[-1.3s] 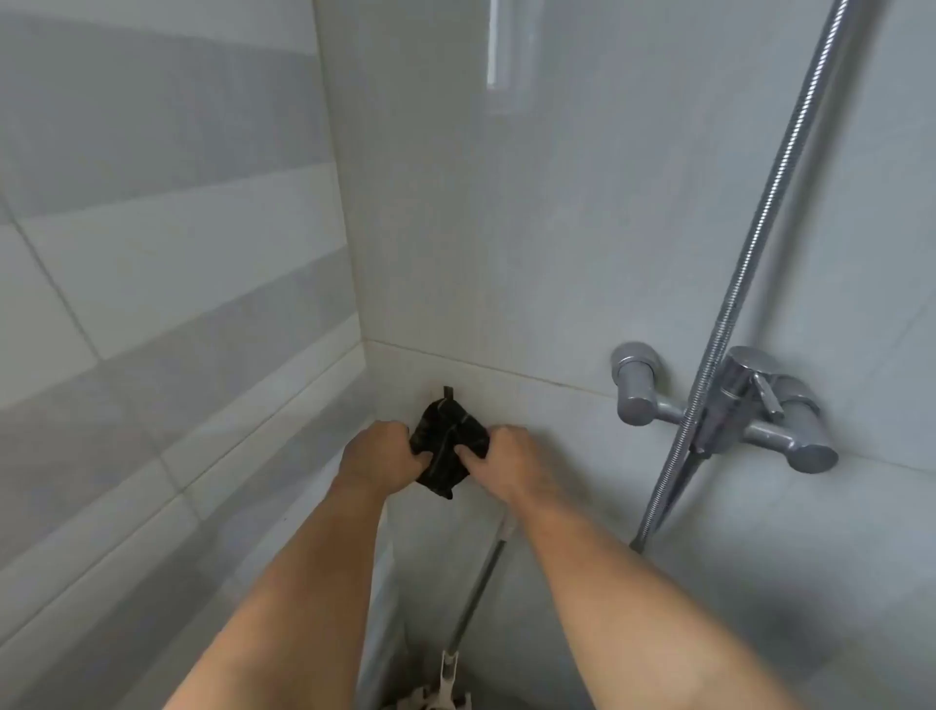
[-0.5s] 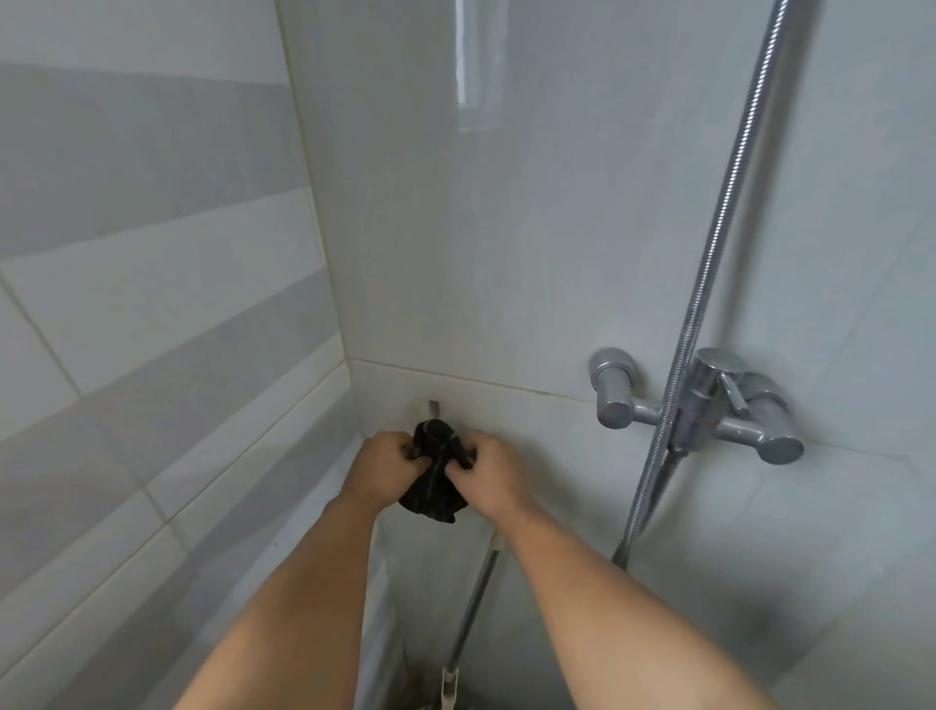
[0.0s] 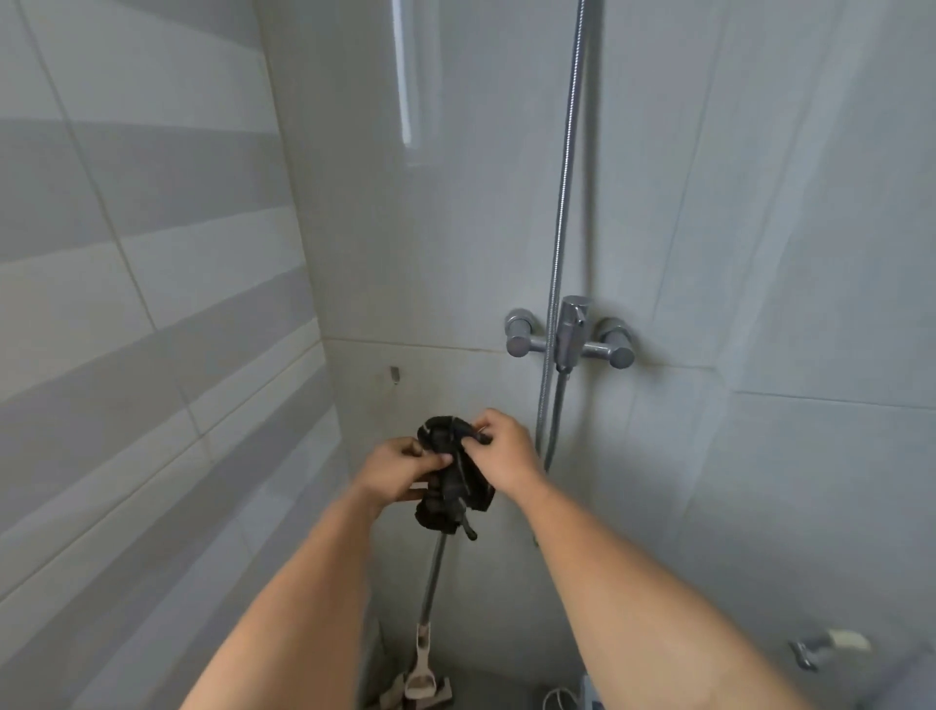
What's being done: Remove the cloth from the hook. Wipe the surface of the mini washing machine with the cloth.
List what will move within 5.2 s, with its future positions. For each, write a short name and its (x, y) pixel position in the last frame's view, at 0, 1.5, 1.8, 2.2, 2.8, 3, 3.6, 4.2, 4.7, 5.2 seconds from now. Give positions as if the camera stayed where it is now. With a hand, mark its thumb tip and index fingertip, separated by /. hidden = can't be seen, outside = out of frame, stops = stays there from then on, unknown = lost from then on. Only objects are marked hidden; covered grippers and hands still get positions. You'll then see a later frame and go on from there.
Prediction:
dark striped cloth: (453, 474) (713, 624) (676, 610) (645, 664) (608, 670) (602, 677) (597, 676) (593, 677) (597, 668) (609, 678)
left hand: (450, 463)/(429, 463) (691, 572)/(682, 580) (659, 577)/(664, 593) (596, 649)/(590, 672) outside outside outside stops
right hand: (465, 441)/(469, 437) (727, 588)/(714, 570) (682, 626)/(679, 576) (640, 664)/(644, 653) (608, 672)/(617, 653) (605, 682)/(617, 664) (593, 694)/(596, 660) (587, 695)/(590, 669) (591, 685)/(593, 667) (606, 690)/(610, 667)

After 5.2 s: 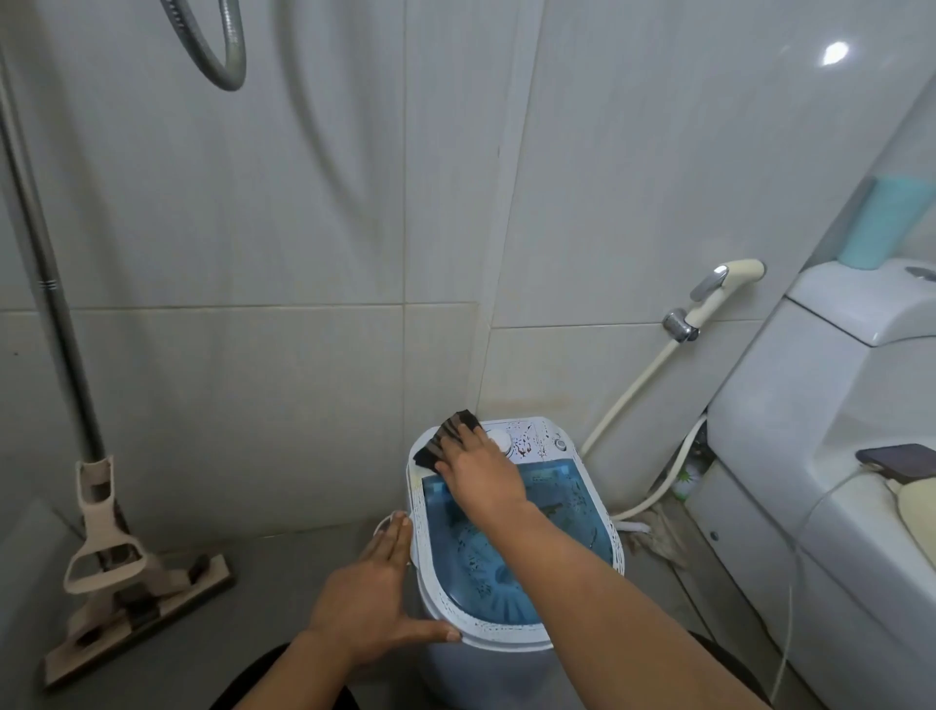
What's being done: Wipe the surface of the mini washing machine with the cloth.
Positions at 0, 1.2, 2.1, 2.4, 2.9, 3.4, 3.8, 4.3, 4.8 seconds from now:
dark striped cloth: (446, 441) (443, 451) (438, 434) (456, 442) (510, 427) (512, 435) (517, 429) (521, 429) (542, 439)
right hand: (442, 456)/(446, 428) (436, 471)/(436, 453) (437, 454)/(435, 435) (457, 424)/(453, 426) (518, 436)/(510, 416) (518, 443)/(522, 412) (526, 429)/(529, 405) (524, 434)/(525, 413) (527, 456)/(525, 436)

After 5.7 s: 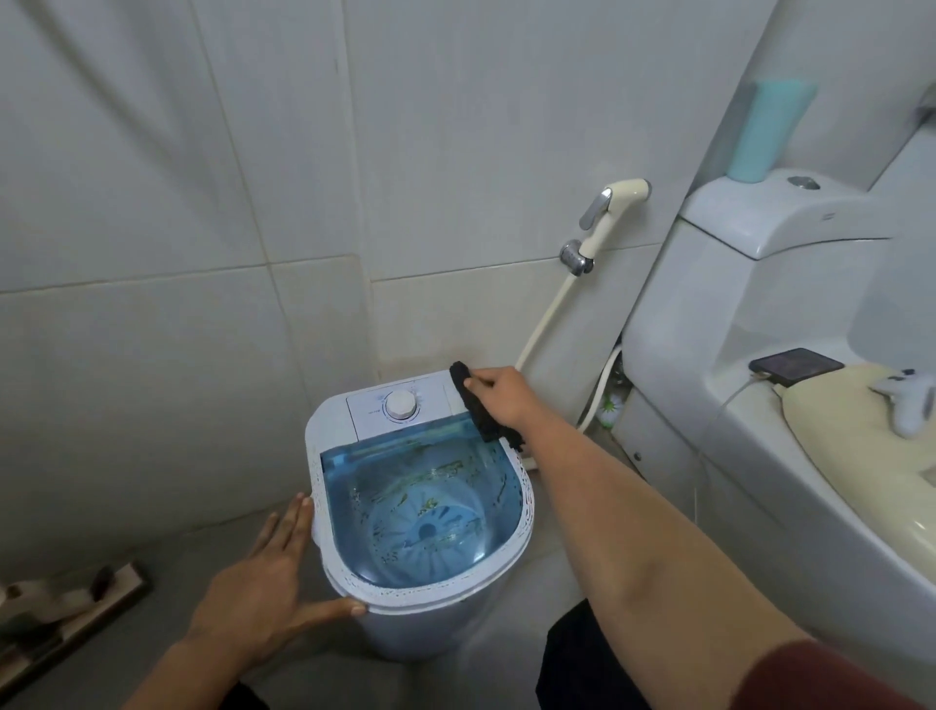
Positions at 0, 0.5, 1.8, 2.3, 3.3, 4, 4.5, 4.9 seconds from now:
dark striped cloth: (481, 405) (494, 434) (510, 472) (500, 532) (451, 586) (376, 583) (331, 558) (311, 504)
left hand: (366, 602)/(307, 485) (363, 597)/(308, 481) (373, 612)/(314, 490) (371, 620)/(311, 494) (359, 610)/(307, 496) (340, 593)/(301, 498) (329, 596)/(301, 502) (346, 600)/(313, 511)
right hand: (466, 386)/(461, 379) (485, 408)/(480, 396) (519, 453)/(508, 454) (502, 535)/(528, 493) (424, 623)/(427, 565) (352, 621)/(337, 576) (301, 570)/(292, 524) (287, 495)/(285, 486)

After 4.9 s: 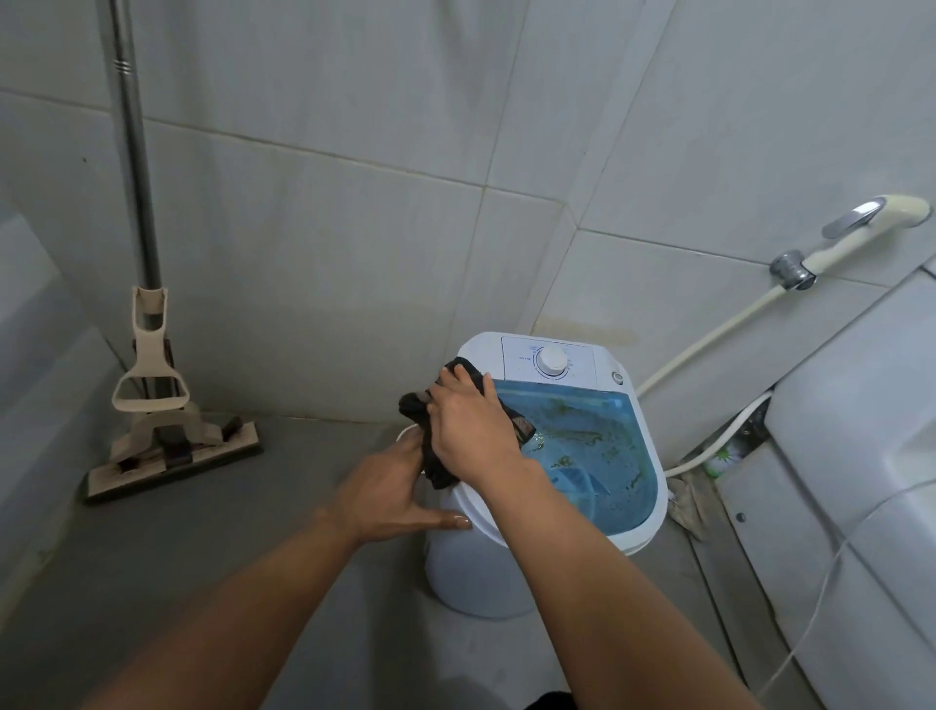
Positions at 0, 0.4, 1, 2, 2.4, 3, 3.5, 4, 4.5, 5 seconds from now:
dark striped cloth: (450, 420) (451, 379) (452, 393) (486, 366) (495, 385) (593, 415) (567, 371) (602, 377) (631, 409) (615, 390)
left hand: (471, 516)/(450, 428) (473, 514)/(456, 416) (475, 520)/(458, 421) (484, 521)/(452, 406) (485, 522)/(453, 407) (485, 522)/(454, 408) (483, 524)/(457, 409) stops
right hand: (437, 402)/(431, 396) (440, 364)/(437, 362) (440, 383)/(438, 377) (501, 346)/(496, 345) (505, 366)/(500, 364) (605, 379)/(592, 376) (577, 338)/(564, 336) (615, 347)/(602, 349) (640, 377)/(624, 376) (623, 357)/(608, 355)

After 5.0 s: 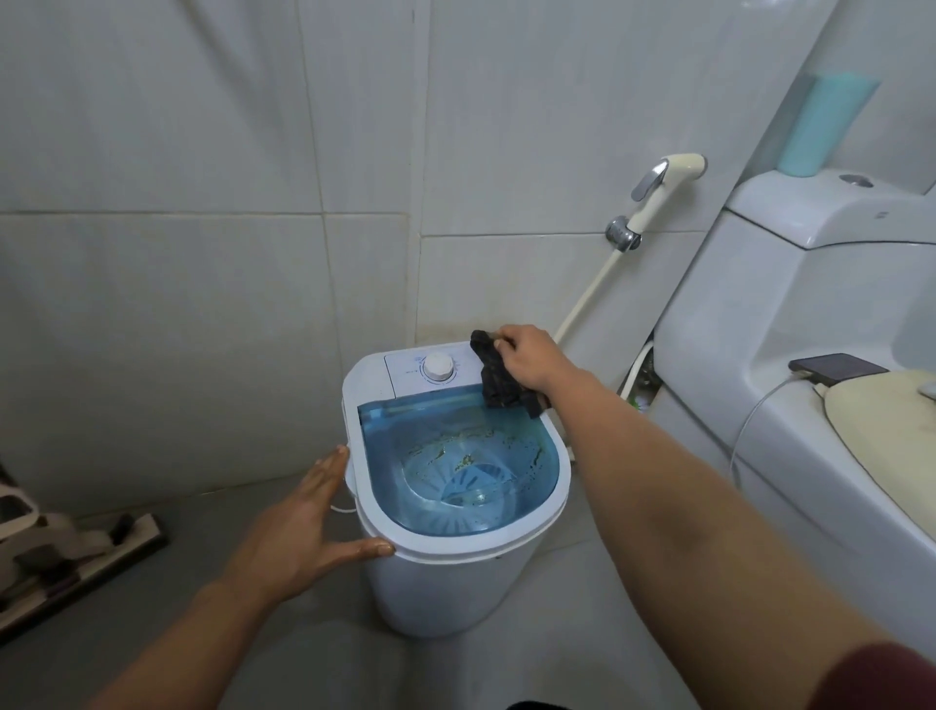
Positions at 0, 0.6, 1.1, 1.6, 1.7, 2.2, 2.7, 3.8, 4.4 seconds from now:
dark striped cloth: (503, 376) (548, 453) (518, 527) (433, 560) (422, 558) (378, 519) (358, 480) (365, 467) (384, 467)
left hand: (390, 546)/(349, 437) (394, 550)/(354, 440) (391, 549)/(352, 439) (386, 549)/(345, 446) (380, 547)/(342, 446) (355, 526)/(343, 451) (362, 535)/(350, 497) (390, 541)/(357, 446) (395, 545)/(359, 445)
right hand: (502, 344)/(490, 345) (562, 426)/(546, 419) (537, 527)/(535, 490) (409, 588)/(393, 547) (393, 587)/(377, 548) (351, 503)/(337, 474) (318, 461)/(327, 436) (331, 454)/(349, 410) (363, 444)/(371, 413)

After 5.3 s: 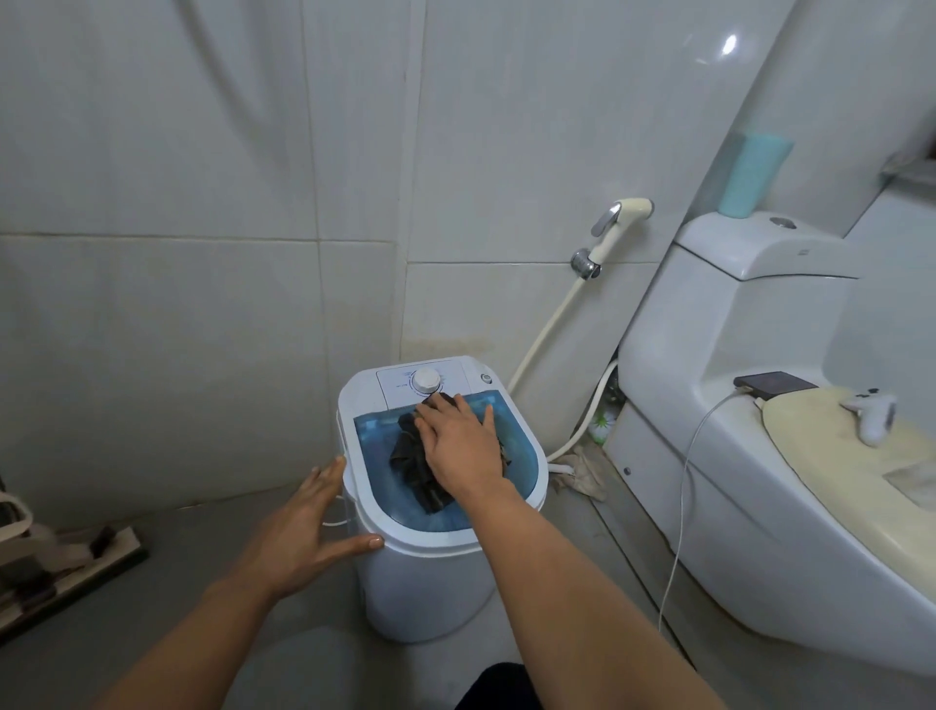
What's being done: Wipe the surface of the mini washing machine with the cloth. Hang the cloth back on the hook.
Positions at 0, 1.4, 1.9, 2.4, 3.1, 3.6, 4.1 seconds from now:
dark striped cloth: (426, 454) (475, 445) (470, 493) (415, 523) (478, 439) (366, 457) (282, 386)
left hand: (378, 540)/(347, 452) (382, 544)/(348, 456) (385, 543)/(347, 456) (381, 545)/(346, 457) (382, 542)/(343, 453) (382, 537)/(349, 456) (245, 337)/(286, 373)
right hand: (422, 416)/(417, 406) (461, 436)/(478, 410) (457, 488)/(465, 458) (397, 525)/(406, 484) (480, 419)/(492, 414) (349, 443)/(358, 418) (287, 348)/(276, 354)

